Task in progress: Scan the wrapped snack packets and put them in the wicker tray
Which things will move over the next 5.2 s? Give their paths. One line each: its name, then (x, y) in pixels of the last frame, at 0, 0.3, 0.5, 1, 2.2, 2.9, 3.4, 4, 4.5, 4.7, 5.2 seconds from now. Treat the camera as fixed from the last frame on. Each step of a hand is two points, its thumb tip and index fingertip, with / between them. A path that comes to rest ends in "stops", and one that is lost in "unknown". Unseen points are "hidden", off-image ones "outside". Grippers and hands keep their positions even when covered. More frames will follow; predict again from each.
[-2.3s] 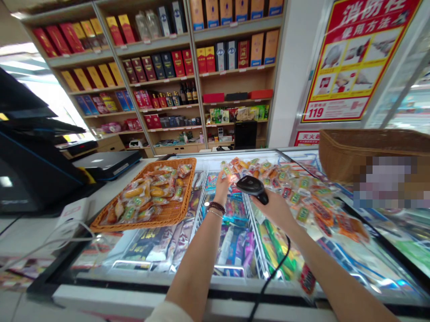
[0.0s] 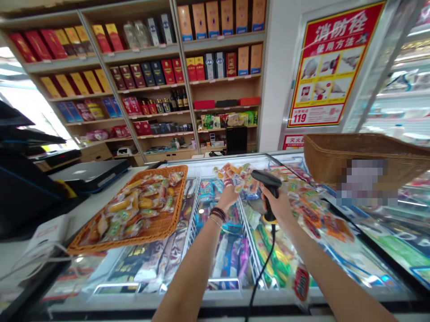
black corded barcode scanner: (268, 186) (258, 190) (253, 190) (245, 195) (244, 196) (196, 181) (265, 182) (265, 188) (264, 190) (256, 192) (251, 192)
snack packet with green label: (229, 182) (224, 182) (225, 183) (217, 180) (215, 178) hidden hidden hidden hidden hidden hidden
snack packet with green label: hidden hidden hidden hidden hidden hidden hidden (247, 181) (242, 182) (229, 185) (228, 185)
left hand: (241, 191)/(237, 187) (228, 184)/(225, 180) (224, 181)/(223, 179) (218, 180)/(218, 180) (218, 180)/(216, 179) (153, 180)/(148, 174) (239, 177)/(240, 174) (248, 187)/(247, 184) (247, 187)/(241, 185) (237, 189)/(230, 178) (238, 191)/(229, 176)
right hand: (260, 185)/(266, 196) (250, 191)/(258, 200) (246, 195)/(253, 204) (241, 203)/(248, 210) (240, 205)/(248, 212) (185, 183)/(195, 190) (255, 180)/(261, 189) (257, 187)/(263, 196) (256, 189)/(262, 197) (247, 194)/(255, 203) (244, 198)/(253, 207)

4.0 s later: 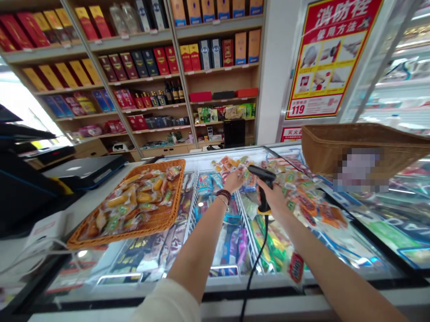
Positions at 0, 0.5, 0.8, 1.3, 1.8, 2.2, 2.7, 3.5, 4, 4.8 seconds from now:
black corded barcode scanner: (263, 180) (262, 182) (253, 184) (248, 185) (249, 185) (223, 170) (196, 178) (263, 178) (258, 183) (245, 188)
snack packet with green label: (245, 174) (240, 175) (227, 178) (226, 178) (226, 179) (193, 164) hidden hidden hidden hidden
small reddish snack packet: hidden hidden hidden hidden hidden hidden hidden (243, 178) (231, 177) (211, 176)
left hand: (246, 180)/(244, 177) (245, 180)/(239, 178) (235, 182)/(228, 172) (236, 183)/(227, 170) (236, 184)/(226, 169) (201, 164)/(193, 161) unknown
right hand: (254, 179)/(260, 188) (253, 181)/(259, 189) (245, 186)/(253, 195) (242, 190)/(250, 199) (242, 191)/(251, 201) (212, 173)/(221, 180) (186, 180)/(196, 187) (256, 177)/(260, 188) (249, 183)/(256, 193) (241, 196)/(250, 202)

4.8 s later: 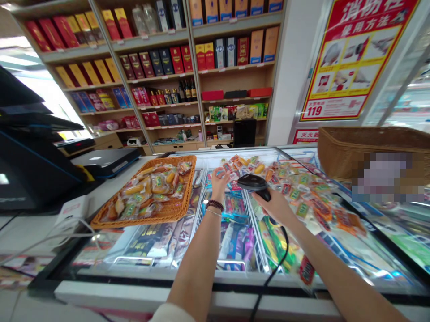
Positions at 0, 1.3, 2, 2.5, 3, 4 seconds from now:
black corded barcode scanner: (256, 186) (208, 173) (286, 177) (277, 179) (272, 180) (266, 182)
small reddish snack packet: (221, 173) (168, 168) hidden hidden hidden hidden
snack packet with red label: hidden hidden (265, 179) (247, 174) (242, 171) (238, 174)
left hand: (232, 170)/(223, 170) (171, 165)/(169, 161) (264, 177)/(256, 177) (261, 176)/(250, 172) (251, 173)/(241, 170) (250, 176)/(239, 171)
right hand: (252, 193)/(260, 200) (198, 175)/(206, 182) (276, 173)/(281, 183) (269, 178)/(273, 186) (263, 180)/(270, 190) (260, 187)/(267, 198)

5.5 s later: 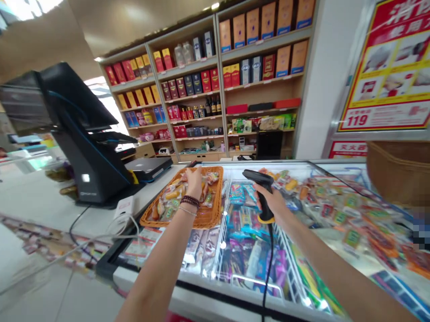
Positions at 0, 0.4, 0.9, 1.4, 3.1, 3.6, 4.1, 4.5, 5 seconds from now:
black corded barcode scanner: (262, 184) (340, 190) (326, 194) (313, 200) (288, 186) (234, 180) (286, 189) (337, 197) (322, 198)
snack packet with green label: hidden hidden (294, 182) (273, 190) (254, 176) hidden hidden hidden hidden
red and clear snack packet: hidden hidden hidden hidden hidden hidden hidden (305, 188) (278, 188)
left hand: (203, 164)/(196, 163) (285, 182)/(288, 173) (295, 193)/(296, 181) (282, 195)/(276, 187) (262, 179)/(254, 173) unknown
right hand: (252, 184)/(257, 192) (325, 186)/(329, 194) (315, 192)/(320, 203) (303, 199)/(308, 208) (276, 187)/(281, 193) (225, 180)/(230, 187) unknown

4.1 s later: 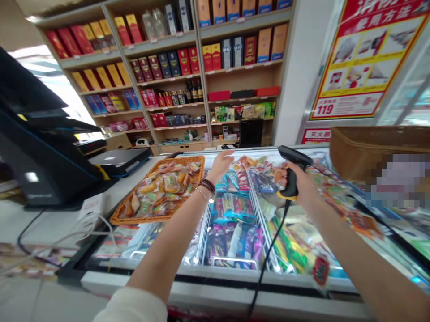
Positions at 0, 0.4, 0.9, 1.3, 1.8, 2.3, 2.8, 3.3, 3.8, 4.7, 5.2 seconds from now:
black corded barcode scanner: (262, 174) (304, 178) (292, 180) (280, 182) (275, 183) (275, 184) (276, 184) (274, 184) (276, 184) (265, 174) (215, 168)
red and clear snack packet: hidden (279, 172) (256, 174) (248, 173) (246, 174) (246, 174) (244, 174) (243, 173) (242, 171) (229, 163) hidden
left hand: (233, 159)/(234, 154) (283, 179)/(285, 173) (262, 174)/(259, 171) (256, 174)/(249, 171) (256, 176)/(250, 171) (256, 176)/(248, 171) (254, 175)/(247, 171) (252, 173)/(246, 169) (253, 173)/(245, 169) (236, 161)/(230, 160) (178, 155)/(172, 154)

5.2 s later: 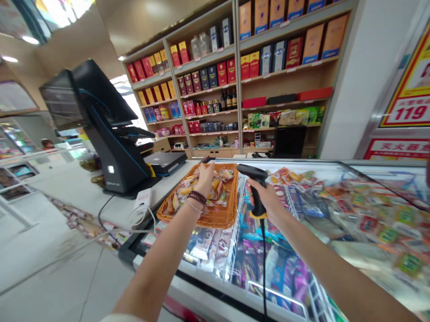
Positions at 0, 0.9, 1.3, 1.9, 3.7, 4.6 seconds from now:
black corded barcode scanner: (255, 180) (350, 200) (340, 204) (312, 205) (263, 177) (353, 204)
small pinkish snack packet: hidden (301, 183) (287, 188) (266, 183) (224, 174) hidden
left hand: (215, 161)/(210, 160) (311, 187)/(304, 185) (301, 193)/(289, 191) (275, 181)/(268, 184) (227, 168)/(223, 171) (298, 181)/(295, 173)
right hand: (246, 179)/(251, 188) (336, 196)/(341, 208) (326, 201)/(332, 215) (308, 214)/(316, 223) (253, 176)/(257, 182) (339, 198)/(345, 207)

